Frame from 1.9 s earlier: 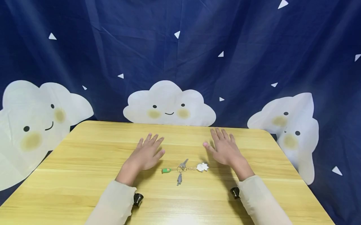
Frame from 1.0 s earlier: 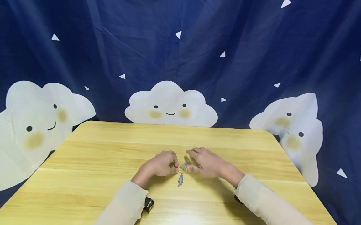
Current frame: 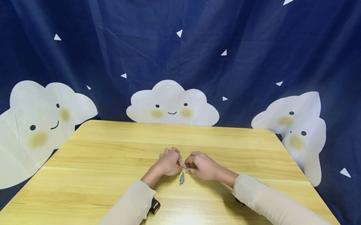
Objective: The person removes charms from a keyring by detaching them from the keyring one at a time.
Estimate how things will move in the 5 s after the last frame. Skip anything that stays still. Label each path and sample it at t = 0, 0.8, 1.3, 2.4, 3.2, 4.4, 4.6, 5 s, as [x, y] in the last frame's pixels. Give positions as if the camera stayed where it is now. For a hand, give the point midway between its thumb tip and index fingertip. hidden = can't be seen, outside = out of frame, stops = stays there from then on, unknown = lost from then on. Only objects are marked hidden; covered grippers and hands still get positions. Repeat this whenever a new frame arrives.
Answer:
gold keyring with key, gray and white charms: [183, 172] [183, 171] [183, 165] [183, 145] [185, 140] [182, 134] [184, 135] [181, 136]
left hand: [181, 170] [181, 168] [180, 160] [183, 138] [182, 130] [183, 125] stops
right hand: [184, 170] [184, 169] [185, 162] [187, 139] [186, 132] stops

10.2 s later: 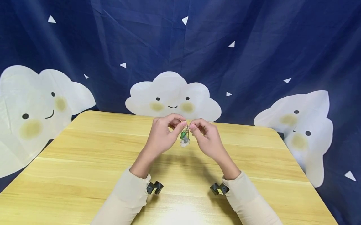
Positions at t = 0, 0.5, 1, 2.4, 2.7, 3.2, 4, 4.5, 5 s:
green charm: [183, 136] [185, 141] [186, 142] [185, 143] [184, 144] [187, 140] [189, 138] stops
left hand: [184, 122] [184, 126] [183, 129] [180, 129] [182, 128] [184, 124] [186, 123] stops
right hand: [189, 128] [192, 131] [192, 133] [184, 134] [185, 133] [188, 130] [190, 128] stops

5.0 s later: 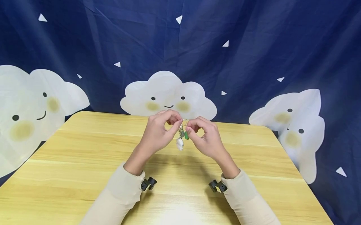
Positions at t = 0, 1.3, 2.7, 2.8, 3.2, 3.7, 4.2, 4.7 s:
left hand: [180, 121] [181, 128] [181, 126] stops

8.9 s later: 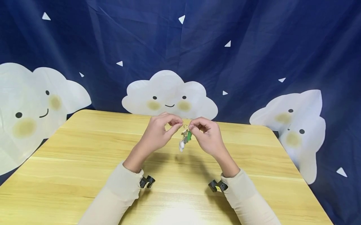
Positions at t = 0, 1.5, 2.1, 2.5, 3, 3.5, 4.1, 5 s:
gold keyring with key, gray and white charms: [184, 136] [180, 136] [180, 136] [178, 135] stops
green charm: [189, 136] [185, 136] [187, 135] [190, 133] [191, 148] [190, 141] [189, 139] [188, 137]
right hand: [189, 128] [187, 130] [188, 128] [191, 129] [192, 143] [190, 137] [189, 135] [192, 130]

